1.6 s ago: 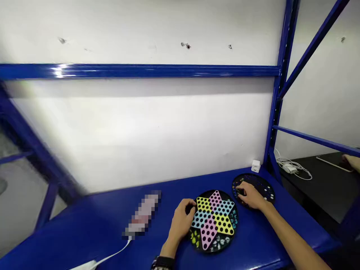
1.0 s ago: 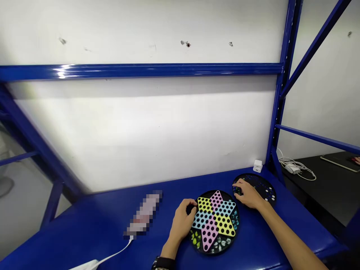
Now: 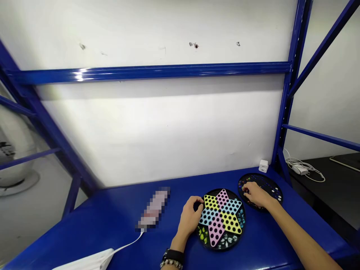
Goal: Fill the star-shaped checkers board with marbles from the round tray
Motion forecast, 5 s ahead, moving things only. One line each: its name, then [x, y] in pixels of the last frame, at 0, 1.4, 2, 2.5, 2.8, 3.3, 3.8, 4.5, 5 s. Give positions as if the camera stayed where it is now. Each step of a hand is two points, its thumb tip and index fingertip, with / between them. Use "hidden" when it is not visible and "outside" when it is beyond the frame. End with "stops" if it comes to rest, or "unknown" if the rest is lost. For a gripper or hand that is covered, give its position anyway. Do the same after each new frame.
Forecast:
right hand: [246, 193]/[243, 192] [239, 187]/[236, 182] [242, 189]/[239, 187] [236, 187]/[233, 187] [230, 193]/[229, 193] [268, 205]/[263, 200] [253, 200]/[253, 201] [234, 192]/[231, 189] [236, 196]/[234, 197]

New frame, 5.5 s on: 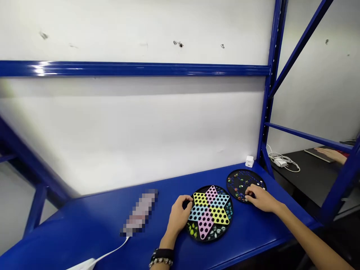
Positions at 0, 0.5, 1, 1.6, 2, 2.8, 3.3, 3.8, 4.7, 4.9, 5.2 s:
handful of reddish marbles: hidden hidden hidden [256, 181] hidden hidden hidden hidden [237, 173] hidden hidden
right hand: [247, 195]/[246, 196] [234, 196]/[234, 195] [234, 193]/[240, 202] [253, 171]/[255, 178] [237, 189]/[236, 187] [235, 177]/[235, 179] [234, 180]/[234, 180] unknown

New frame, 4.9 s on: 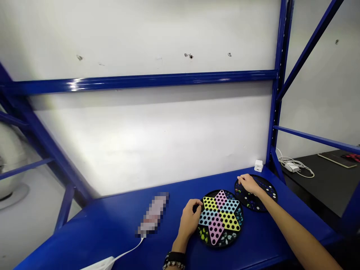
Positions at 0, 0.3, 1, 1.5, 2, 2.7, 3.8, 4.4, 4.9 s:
right hand: [238, 176]/[241, 184] [236, 189]/[238, 189] [211, 194]/[214, 195] [202, 192]/[206, 196] [205, 199]/[205, 197] [246, 185]/[249, 186] [247, 186]/[247, 192] [244, 194]/[244, 196] [238, 191]/[237, 187]

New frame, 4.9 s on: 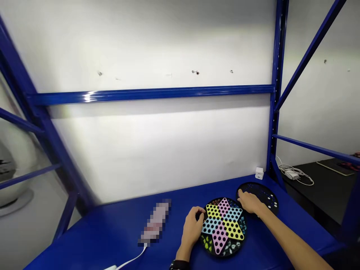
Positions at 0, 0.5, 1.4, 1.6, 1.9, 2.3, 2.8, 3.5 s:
round black tray lid with printed game face: [258, 200] [258, 200] [258, 200] [258, 200] [258, 200] [263, 209] [234, 235] [220, 220]
left hand: [202, 214]/[205, 214] [195, 206]/[199, 210] [190, 207]/[194, 207] [191, 207]/[194, 207] [194, 207]/[198, 209] [196, 208]/[200, 212] [195, 207]/[200, 214] [203, 215]/[204, 206]

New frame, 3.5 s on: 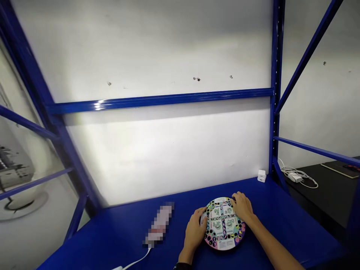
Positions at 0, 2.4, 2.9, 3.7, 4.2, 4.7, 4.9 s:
round black tray lid with printed game face: [223, 224] [231, 250] [231, 250] [227, 228] [227, 223] [228, 223] [231, 229]

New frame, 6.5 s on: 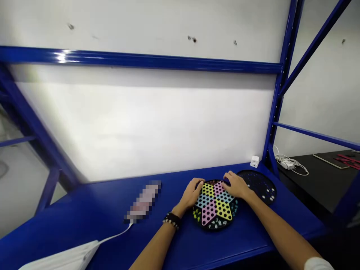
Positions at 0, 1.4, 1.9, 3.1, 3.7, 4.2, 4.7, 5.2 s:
star-shaped checkers board: [214, 202] [214, 202] [214, 202] [214, 202] [214, 202] [213, 204] [211, 200] [209, 197]
left hand: [202, 182]/[205, 181] [203, 183]/[206, 185] [203, 183]/[206, 185] [203, 183]/[205, 185] [204, 184]/[206, 185] [205, 187]/[205, 185] [200, 186]/[201, 184] [195, 185]/[194, 184]
right hand: [223, 183]/[224, 181] [226, 181]/[232, 192] [241, 174]/[246, 181] [241, 171]/[247, 180] [227, 184]/[225, 188] [227, 185]/[228, 190] [226, 185]/[227, 187] [223, 188]/[227, 187]

